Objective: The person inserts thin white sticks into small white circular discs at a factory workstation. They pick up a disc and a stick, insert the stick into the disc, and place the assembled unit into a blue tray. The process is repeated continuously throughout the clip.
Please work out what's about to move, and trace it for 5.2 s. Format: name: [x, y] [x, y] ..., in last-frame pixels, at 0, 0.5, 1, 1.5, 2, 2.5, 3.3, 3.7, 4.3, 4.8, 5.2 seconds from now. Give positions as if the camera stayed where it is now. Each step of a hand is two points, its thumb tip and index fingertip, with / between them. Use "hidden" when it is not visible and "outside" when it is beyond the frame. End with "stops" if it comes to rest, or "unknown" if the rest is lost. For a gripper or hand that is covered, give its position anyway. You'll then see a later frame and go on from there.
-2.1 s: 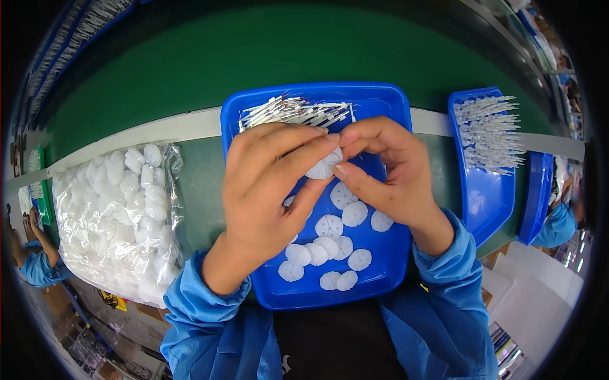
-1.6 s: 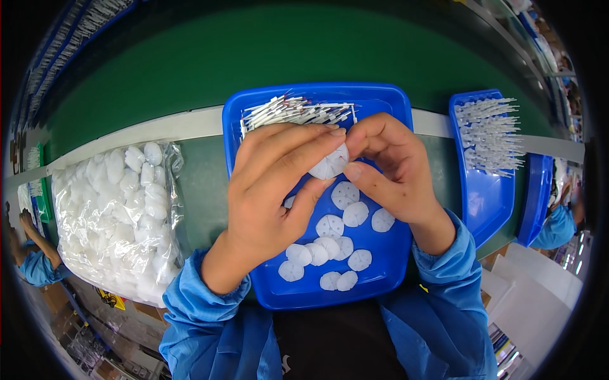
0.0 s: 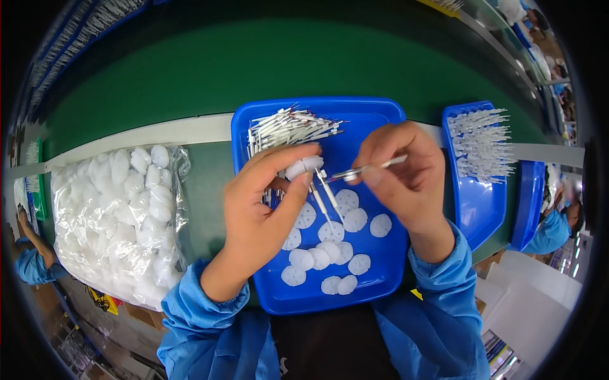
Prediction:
white perforated disc with sticks: [304, 167] [293, 163] [314, 170] [306, 168] [323, 180] [328, 184] [309, 174] [278, 157] [296, 162] [310, 165] [307, 172]
thin white stick: [373, 167] [338, 177] [344, 179] [323, 162] hidden hidden hidden [304, 192] hidden hidden hidden
thin white stick: hidden hidden hidden hidden hidden hidden hidden [337, 165] [330, 172] [328, 165] [322, 166]
left hand: [305, 178]/[311, 144] [294, 176]/[297, 145] [301, 182]/[316, 153] [308, 190]/[306, 150] [319, 197]/[325, 161] [322, 195]/[332, 162] [302, 189]/[311, 149] [279, 165]/[278, 134] [295, 174]/[299, 142] [304, 181]/[313, 151] [309, 192]/[307, 161]
right hand: [355, 180]/[363, 150] [338, 182]/[338, 170] [326, 183]/[335, 174] [325, 172]/[332, 162] [337, 186]/[332, 160] [339, 188]/[335, 163] [345, 187]/[341, 174] [348, 168]/[345, 165] [331, 182]/[334, 170] [328, 174]/[337, 166] [324, 177]/[333, 166]

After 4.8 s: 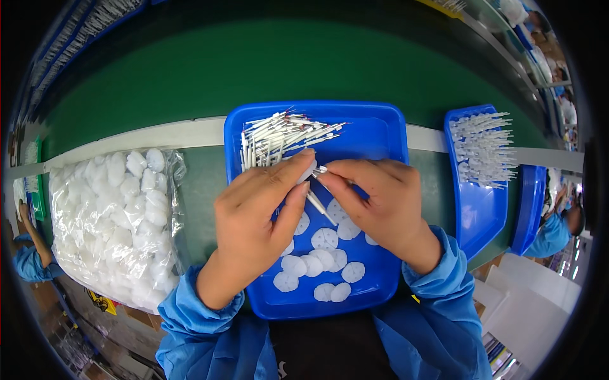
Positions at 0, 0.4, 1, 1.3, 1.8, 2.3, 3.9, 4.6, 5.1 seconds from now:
white perforated disc with sticks: [306, 171] [304, 178] [317, 187] [319, 187] [324, 186] [327, 189] [291, 164] [301, 169] [302, 179]
thin white stick: [325, 170] [319, 172] hidden hidden hidden hidden [321, 200] hidden hidden
left hand: [300, 186]/[310, 156] [305, 198]/[304, 166] [313, 200]/[326, 166] [311, 199]/[321, 167] [315, 199]/[333, 163] [308, 201]/[332, 173] [282, 182]/[284, 144] [291, 185]/[301, 156] [298, 195]/[299, 168]
right hand: [325, 180]/[334, 172] [321, 182]/[330, 172] [331, 191]/[326, 162] [332, 195]/[328, 164] [346, 177]/[344, 172] [337, 203]/[342, 176] [338, 184]/[331, 172] [326, 183]/[331, 173] [323, 184]/[330, 175]

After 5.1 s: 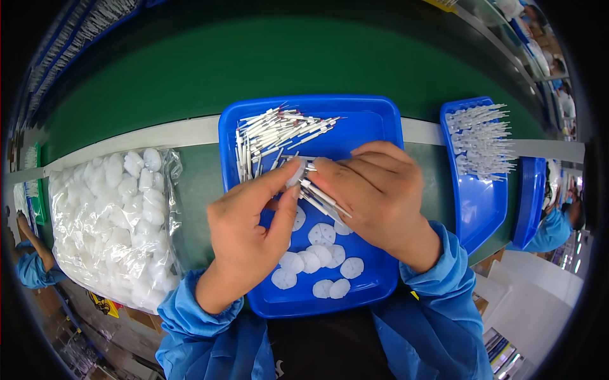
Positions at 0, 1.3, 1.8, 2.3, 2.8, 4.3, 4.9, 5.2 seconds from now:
white perforated disc with sticks: [296, 174] [308, 188] [286, 189] [288, 190] [307, 175] [315, 177] [471, 184] [474, 176]
left hand: [292, 191]/[293, 163] [306, 198]/[315, 169] [277, 202]/[272, 169] [295, 200]/[287, 162] [285, 194]/[293, 160] [290, 177]/[290, 166] [240, 191]/[247, 182] [239, 197]/[245, 176]
right hand: [317, 179]/[323, 169] [315, 193]/[320, 165] [293, 199]/[293, 168] [289, 179]/[297, 171] [323, 189]/[325, 176] [331, 174]/[331, 168] [463, 197]/[468, 194] [468, 194]/[473, 190]

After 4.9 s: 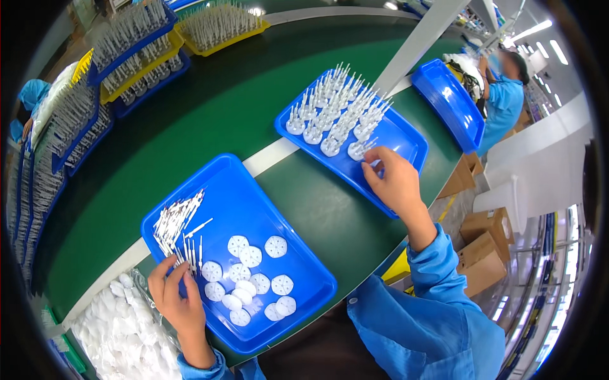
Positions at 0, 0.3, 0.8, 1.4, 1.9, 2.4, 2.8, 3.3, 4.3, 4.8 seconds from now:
white perforated disc: [212, 272] [212, 272] [212, 272] [187, 244] [177, 241] [191, 242] [194, 249] [199, 246] [206, 256] [143, 265]
thin white stick: [199, 228] [199, 228] [196, 226] [207, 240] [204, 237] [196, 231] [193, 237] [217, 237] [186, 259] [171, 270]
left hand: [183, 274]/[182, 265] [184, 278]/[177, 263] [196, 279]/[184, 260] [196, 252]/[179, 238] [185, 249]/[173, 232] [198, 252]/[183, 230] [206, 258]/[185, 238] [219, 258]/[190, 233] [222, 261]/[196, 248] [149, 267]/[137, 245]
right hand: [365, 165]/[369, 158] [369, 158]/[372, 151] [229, 228]/[223, 223] [218, 242]/[206, 238] [216, 240]/[205, 232] [206, 237]/[205, 227] [209, 243]/[200, 233] [220, 245]/[209, 231] [216, 254]/[205, 241] [218, 254]/[215, 253]

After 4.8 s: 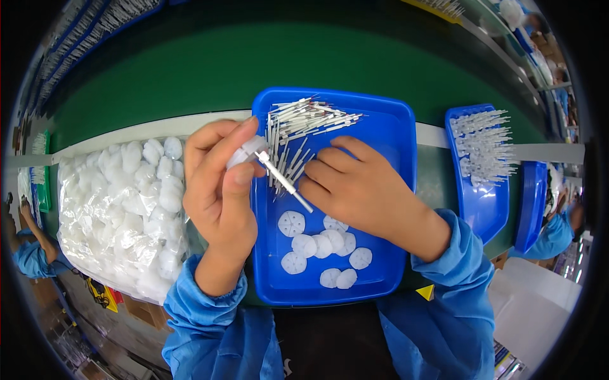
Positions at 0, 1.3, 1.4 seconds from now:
white perforated disc: [247, 152] [317, 168] [317, 168]
thin white stick: [285, 182] [334, 188] [335, 188]
left hand: [253, 160]/[253, 121] [303, 177]/[319, 149] [304, 177]/[320, 150]
right hand: [324, 189]/[321, 186] [328, 179]/[335, 170] [327, 178]/[336, 169]

